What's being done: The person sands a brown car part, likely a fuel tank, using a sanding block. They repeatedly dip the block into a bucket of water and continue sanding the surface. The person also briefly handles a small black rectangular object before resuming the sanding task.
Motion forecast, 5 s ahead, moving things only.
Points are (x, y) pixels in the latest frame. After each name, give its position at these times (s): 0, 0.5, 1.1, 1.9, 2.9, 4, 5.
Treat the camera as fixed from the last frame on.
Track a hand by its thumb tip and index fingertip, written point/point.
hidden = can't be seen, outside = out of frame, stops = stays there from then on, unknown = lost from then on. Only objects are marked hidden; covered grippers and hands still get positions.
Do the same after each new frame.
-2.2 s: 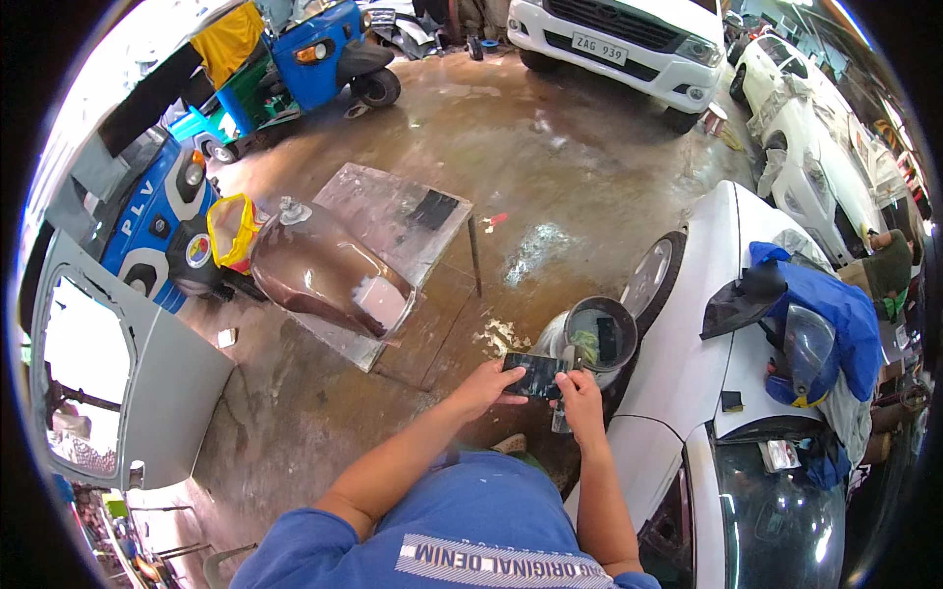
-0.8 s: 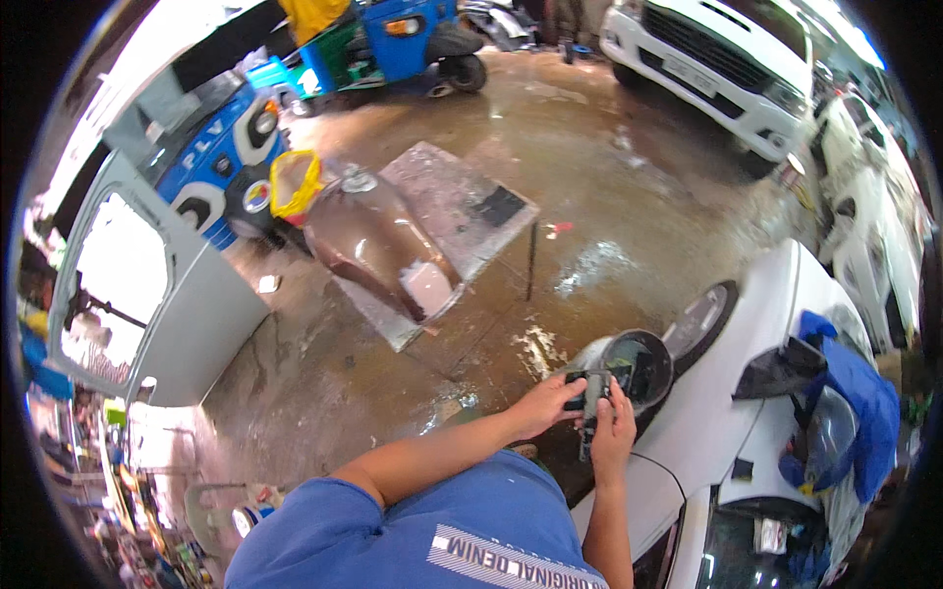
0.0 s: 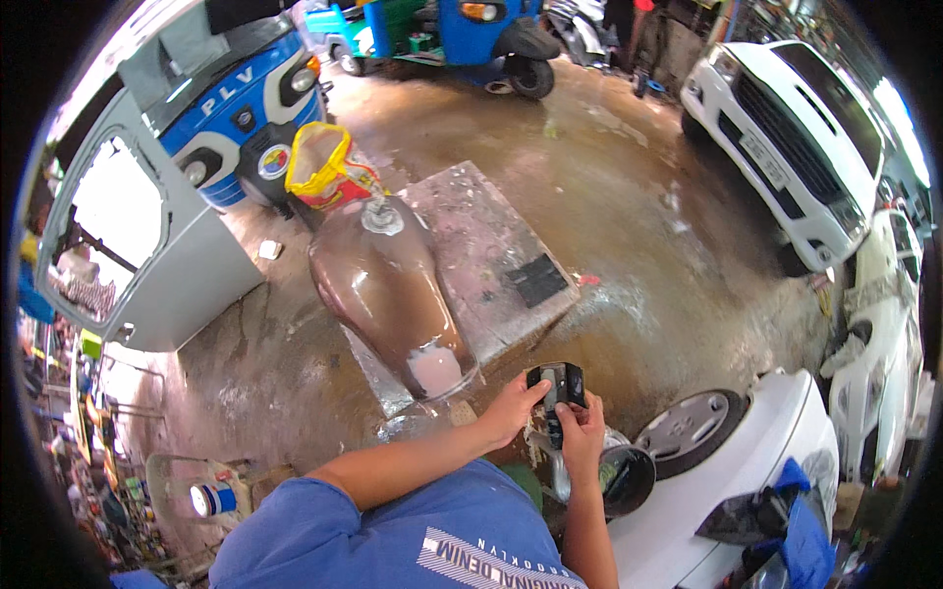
sanding block with black sandpaper: (556, 390) (431, 320) (405, 475) hidden (415, 400) (418, 386) (407, 397)
left hand: (546, 381)/(555, 374) (436, 313)/(435, 315) (397, 469)/(403, 467) (609, 459)/(613, 463) (413, 390)/(411, 403) (416, 374)/(415, 388) (408, 386)/(407, 399)
right hand: (558, 409)/(569, 390) (456, 332)/(444, 317) (428, 300)/(401, 291) (360, 317)/(333, 316) (385, 348)/(354, 348) stops

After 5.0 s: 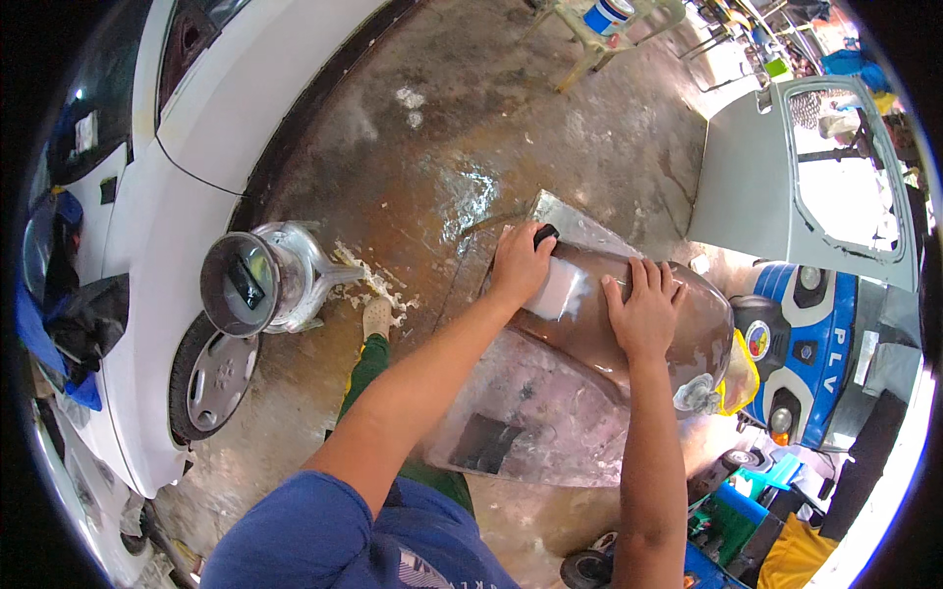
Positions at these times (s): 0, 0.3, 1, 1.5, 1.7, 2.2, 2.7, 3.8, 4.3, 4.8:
sanding block with black sandpaper: (544, 237) (545, 250) (544, 257) (543, 262) (539, 262) (535, 251) (539, 292) (549, 277) (551, 235) (551, 292)
left hand: (552, 251)/(542, 235) (554, 262)/(544, 245) (556, 264)/(548, 246) (553, 269)/(539, 254) (551, 265)/(537, 251) (547, 263)/(536, 252) (545, 287)/(535, 273) (554, 273)/(543, 259) (560, 248)/(546, 235) (559, 285)/(549, 270)

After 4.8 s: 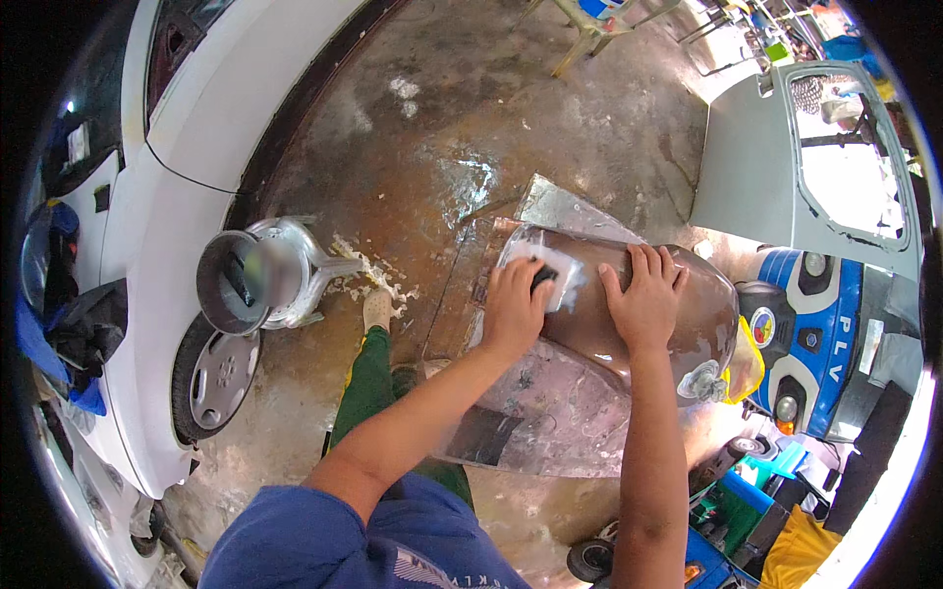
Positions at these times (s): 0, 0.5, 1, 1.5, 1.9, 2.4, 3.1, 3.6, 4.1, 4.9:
sanding block with black sandpaper: (542, 277) (531, 244) (542, 257) (541, 244) (540, 209) (539, 263) (535, 267) (545, 220) (552, 252) (531, 263)
left hand: (550, 269)/(539, 254) (542, 250)/(530, 236) (548, 263)/(537, 247) (554, 251)/(538, 237) (553, 220)/(535, 210) (546, 254)/(530, 240) (544, 261)/(529, 250) (557, 232)/(541, 219) (562, 250)/(547, 236) (539, 267)/(528, 257)

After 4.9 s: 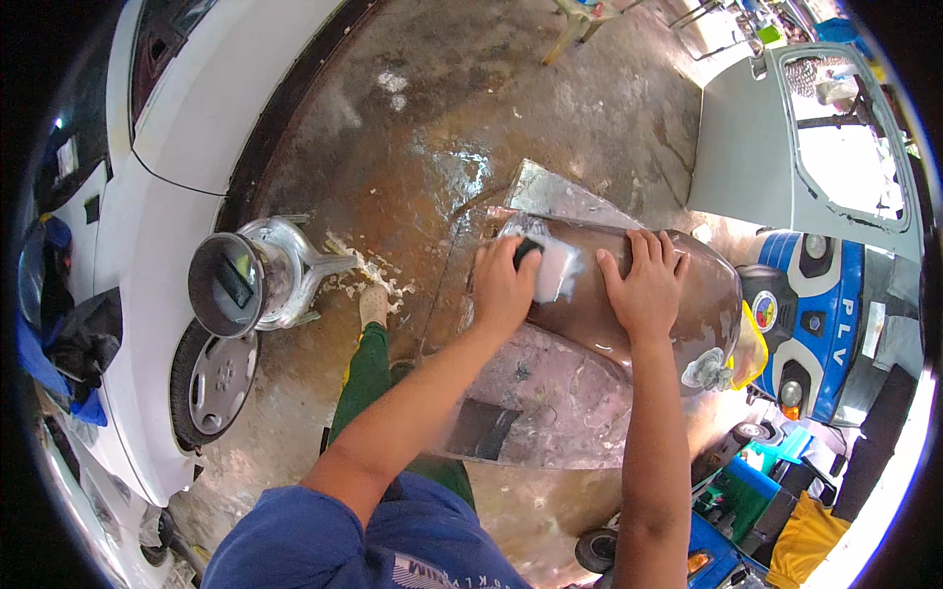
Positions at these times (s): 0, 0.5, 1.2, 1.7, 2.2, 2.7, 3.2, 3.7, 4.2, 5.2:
brown fuel tank: (619, 294) (619, 294) (619, 294) (619, 294) (619, 294) (619, 294) (629, 293) (591, 362) (581, 376) (585, 380)
sanding block with black sandpaper: (526, 252) (519, 246) (523, 233) (407, 285) (418, 260) (423, 275) (455, 262) (409, 333) (436, 346) (294, 384)
left hand: (534, 256)/(522, 246) (527, 247)/(513, 236) (529, 241)/(518, 227) (421, 290)/(418, 269) (431, 250)/(441, 262) (434, 243)/(445, 245) (459, 232)/(468, 239) (414, 311)/(426, 309) (438, 339)/(447, 335) (295, 387)/(296, 373)
right hand: (606, 255)/(637, 234) (606, 254)/(637, 234) (607, 255)/(637, 234) (518, 384)/(515, 347) (301, 490)/(348, 329) (766, 405)/(763, 386) (732, 323)/(712, 323) (710, 400)/(696, 393) (700, 402)/(682, 396) (254, 305)/(255, 297)

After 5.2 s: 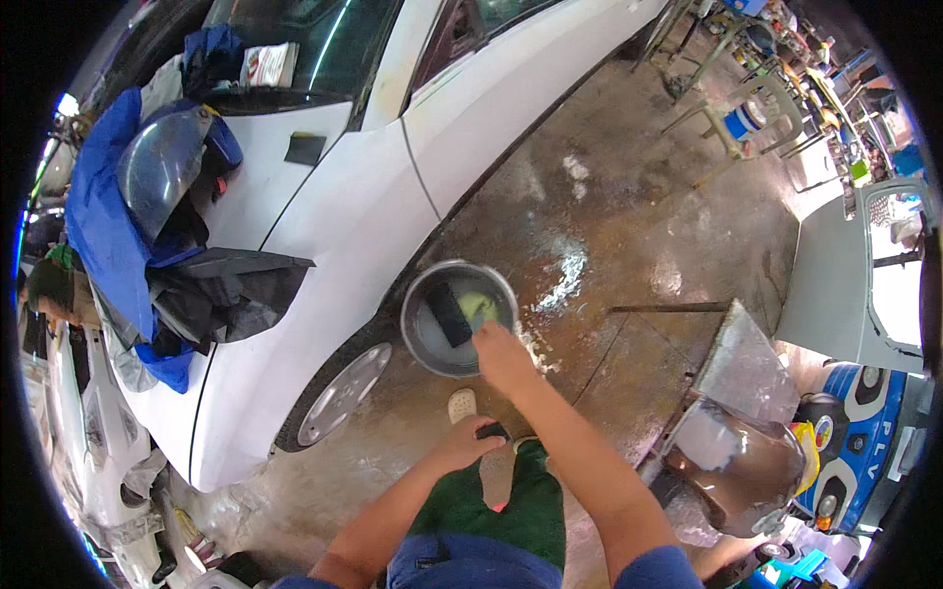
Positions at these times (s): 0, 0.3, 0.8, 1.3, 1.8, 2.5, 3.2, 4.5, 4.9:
sanding block with black sandpaper: (492, 436) (532, 439) (617, 441) (707, 436) (701, 454) (717, 447) (719, 439) (703, 427) (699, 428)
left hand: (501, 440)/(490, 425) (436, 439)/(431, 426) (620, 447)/(617, 427) (710, 445)/(707, 428) (707, 451)/(705, 436) (713, 451)/(715, 435) (722, 438)/(723, 423) (708, 430)/(702, 417) (705, 431)/(696, 417)
right hand: (486, 351)/(481, 342) (483, 334)/(485, 335) (649, 440)/(641, 466) (745, 438)/(757, 416) stops

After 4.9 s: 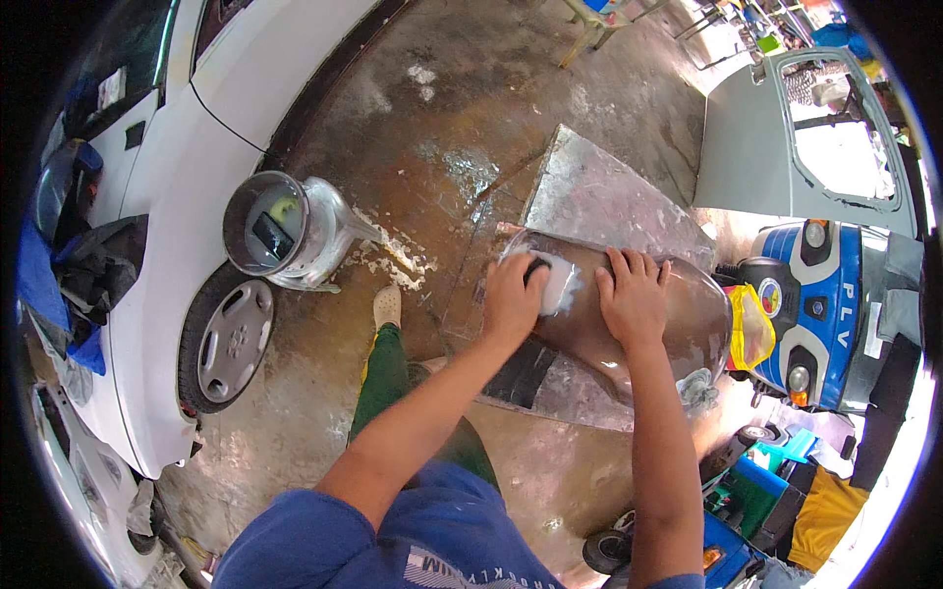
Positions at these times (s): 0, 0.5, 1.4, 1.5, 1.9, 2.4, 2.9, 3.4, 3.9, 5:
sanding block with black sandpaper: (535, 269) (521, 259) (547, 270) (548, 265) (531, 256) (531, 258) (536, 255) (535, 287) (523, 250) (531, 285)
left hand: (543, 270)/(529, 256) (527, 259)/(518, 246) (556, 270)/(547, 258) (556, 260)/(547, 246) (542, 255)/(532, 244) (540, 256)/(530, 241) (543, 258)/(535, 242) (541, 288)/(535, 274) (529, 251)/(519, 242) (536, 278)/(524, 266)

